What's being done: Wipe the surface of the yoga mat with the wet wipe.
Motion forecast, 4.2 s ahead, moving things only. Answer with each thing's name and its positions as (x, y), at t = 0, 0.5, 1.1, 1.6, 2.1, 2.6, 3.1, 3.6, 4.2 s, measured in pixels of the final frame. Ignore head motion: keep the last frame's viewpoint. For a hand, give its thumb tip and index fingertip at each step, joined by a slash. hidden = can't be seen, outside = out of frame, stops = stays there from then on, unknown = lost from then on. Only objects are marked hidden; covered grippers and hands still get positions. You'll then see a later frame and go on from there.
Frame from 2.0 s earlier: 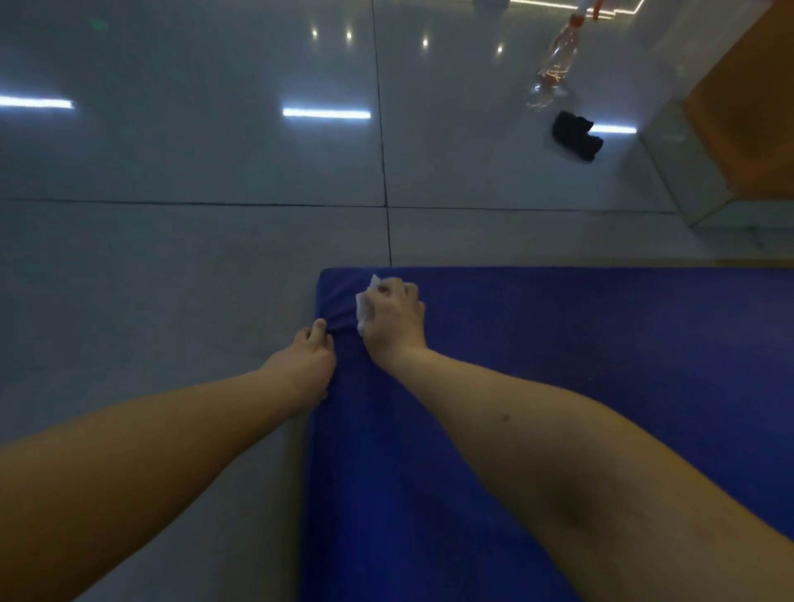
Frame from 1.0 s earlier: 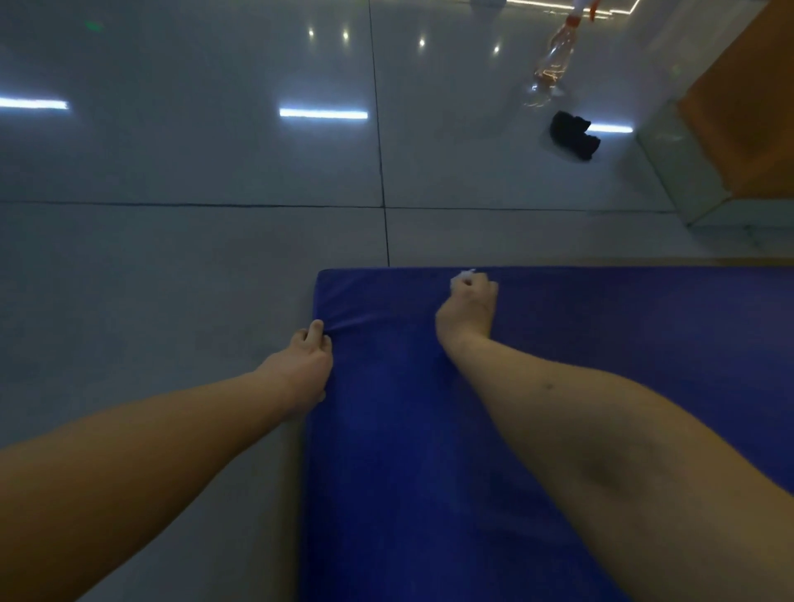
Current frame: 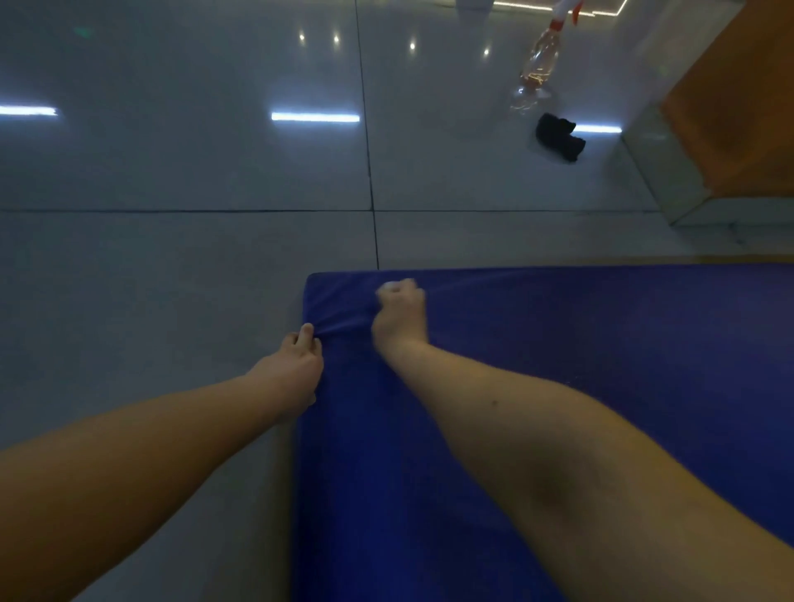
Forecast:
white wet wipe: (388, 288) (458, 293) (307, 335) (464, 314) (413, 325) (324, 364) (475, 343) (308, 402) (427, 373)
left hand: (321, 382)/(314, 329) (317, 387)/(314, 328) (277, 363)/(285, 354) (291, 385)/(308, 386) (297, 389)/(309, 381) (295, 388)/(306, 387) (302, 439)/(304, 404) (291, 473)/(308, 453) (313, 485)/(308, 427)
right hand: (393, 311)/(386, 298) (468, 314)/(451, 302) (316, 356)/(303, 334) (460, 333)/(460, 315) (420, 345)/(402, 334) (322, 392)/(315, 378) (485, 353)/(474, 333) (319, 422)/(312, 406) (427, 402)/(426, 380)

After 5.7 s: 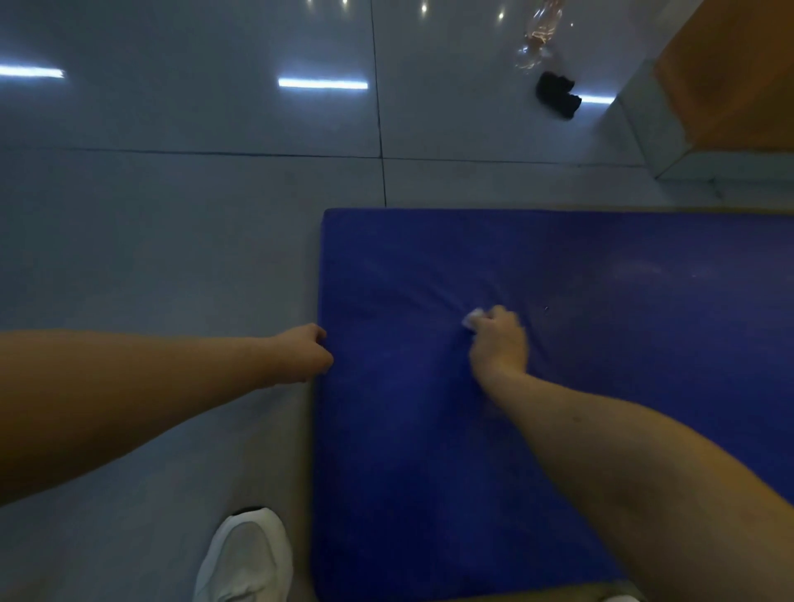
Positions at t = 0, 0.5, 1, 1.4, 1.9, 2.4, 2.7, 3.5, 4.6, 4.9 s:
white wet wipe: (474, 320) (333, 358) (511, 346) (341, 387) (483, 337) (385, 420) (345, 316) (334, 305) (411, 374) (469, 313)
left hand: (323, 364)/(325, 343) (323, 374)/(326, 372) (323, 391)/(326, 386) (317, 405)/(320, 371) (322, 407)/(323, 373) (321, 405)/(321, 367) (313, 392)/(320, 379) (291, 373)/(291, 367) (344, 386)/(356, 357) (348, 404)/(359, 370)
right hand: (482, 330)/(471, 319) (331, 384)/(326, 371) (519, 370)/(504, 353) (352, 414)/(333, 410) (498, 360)/(481, 346) (400, 437)/(385, 438) (354, 316)/(349, 318) (343, 301)/(335, 304) (415, 388)/(422, 379) (474, 319)/(466, 322)

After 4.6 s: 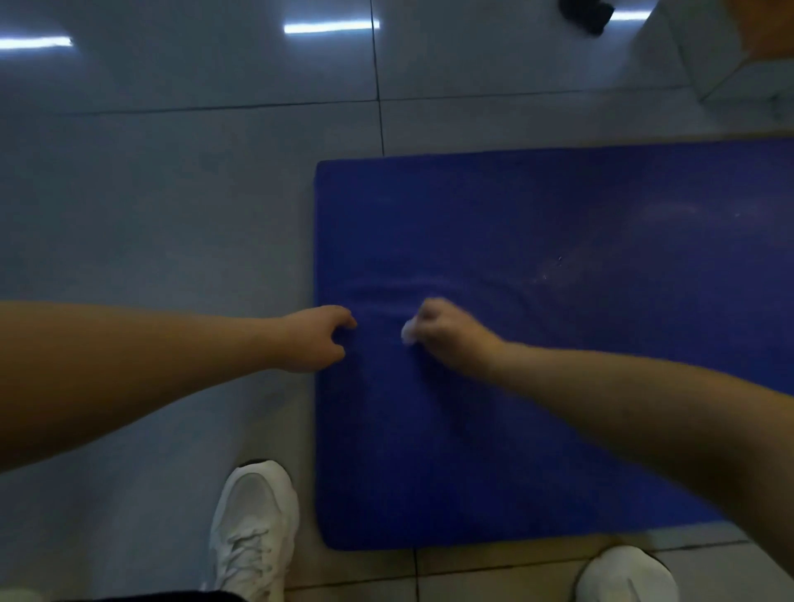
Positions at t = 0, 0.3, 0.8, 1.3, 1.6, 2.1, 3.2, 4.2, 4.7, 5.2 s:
white wet wipe: (409, 331) (473, 266) (464, 332) (432, 408) (499, 338) (632, 375) (533, 446) (477, 495) (585, 461) (563, 460)
left hand: (338, 345)/(352, 316) (342, 362)/(355, 329) (359, 399)/(366, 360) (390, 400)/(398, 367) (431, 363)/(435, 314) (615, 387)/(592, 374) (447, 486)/(440, 460) (447, 516)/(433, 456) (452, 517)/(432, 462) (452, 514)/(431, 463)
right hand: (413, 345)/(421, 336) (477, 273)/(470, 276) (462, 350)/(472, 345) (445, 426)/(432, 425) (504, 335)/(509, 339) (632, 364)/(638, 375) (528, 451)/(546, 420) (481, 527)/(469, 516) (608, 456)/(605, 455) (580, 458)/(592, 443)

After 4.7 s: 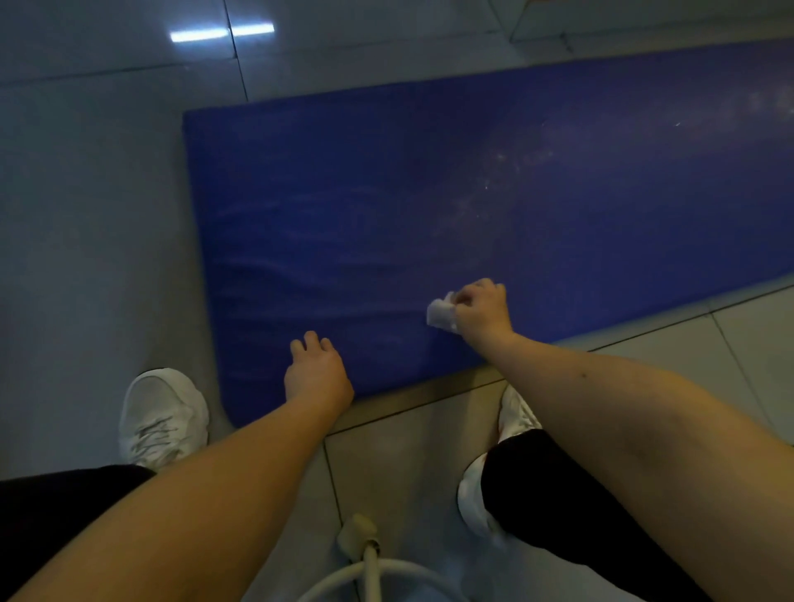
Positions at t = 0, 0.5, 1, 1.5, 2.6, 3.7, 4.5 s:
white wet wipe: (443, 314) (430, 321) (382, 347) (404, 335) (329, 338) (487, 269) (463, 234)
left hand: (341, 376)/(320, 340) (341, 374)/(319, 341) (342, 376)/(319, 339) (343, 373)/(319, 340) (317, 345)/(301, 327) (310, 334)/(296, 318) (306, 328)/(288, 302)
right hand: (456, 303)/(458, 307) (439, 313)/(452, 305) (399, 363)/(380, 347) (387, 346)/(395, 347) (337, 388)/(318, 346) (451, 292)/(485, 269) (441, 256)/(468, 233)

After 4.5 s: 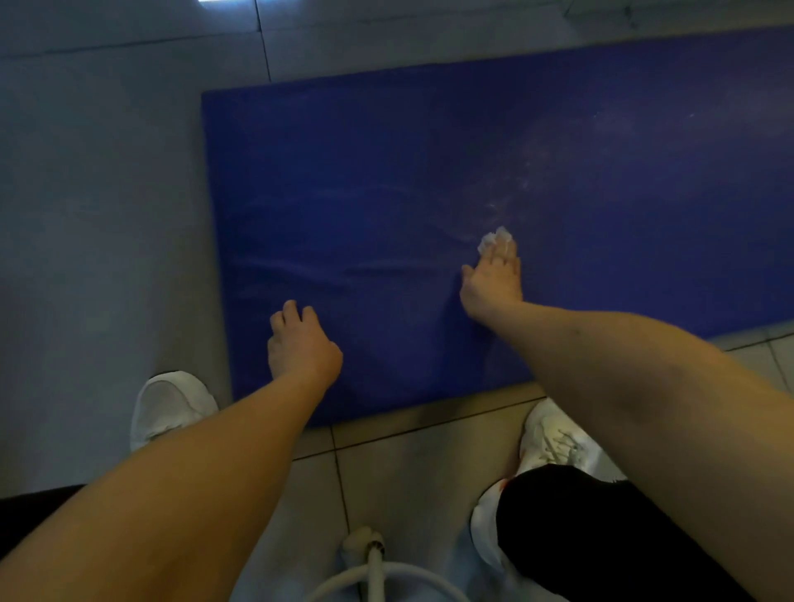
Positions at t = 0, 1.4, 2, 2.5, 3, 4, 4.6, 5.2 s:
white wet wipe: (496, 242) (367, 315) (375, 354) (395, 339) (455, 246) (484, 194) (313, 252) (333, 226)
left hand: (323, 338)/(305, 308) (353, 311)/(362, 324) (342, 326)/(341, 332) (379, 315)/(369, 324) (355, 336)/(326, 303) (365, 336)/(315, 290) (321, 319)/(285, 281) (351, 317)/(302, 279)
right hand: (470, 265)/(503, 240) (386, 322)/(382, 278) (369, 355)/(362, 345) (400, 346)/(389, 327) (450, 285)/(454, 241) (462, 228)/(484, 197) (333, 293)/(321, 255) (340, 264)/(331, 226)

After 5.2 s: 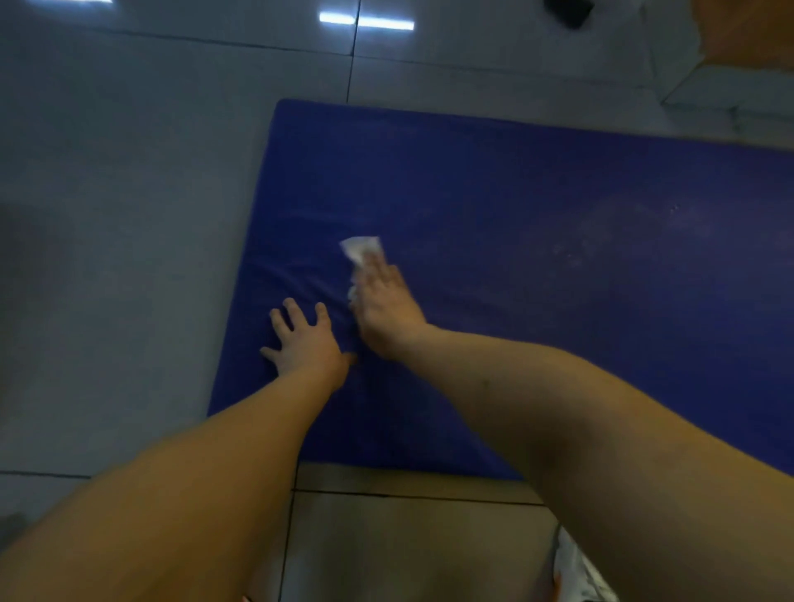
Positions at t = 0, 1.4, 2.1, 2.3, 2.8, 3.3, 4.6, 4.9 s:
white wet wipe: (362, 254) (537, 274) (487, 280) (535, 276) (368, 361) (411, 357) (514, 426) (377, 445)
left hand: (354, 352)/(317, 299) (354, 350)/(313, 299) (342, 368)/(331, 326) (345, 380)/(330, 339) (337, 411)/(326, 366) (339, 413)/(329, 373) (352, 443)/(341, 405) (345, 445)/(338, 400)
right hand: (358, 294)/(360, 254) (506, 309)/(539, 286) (475, 325)/(488, 272) (503, 313)/(538, 291) (386, 412)/(383, 361) (396, 413)/(419, 363) (499, 455)/(531, 417) (370, 495)/(384, 438)

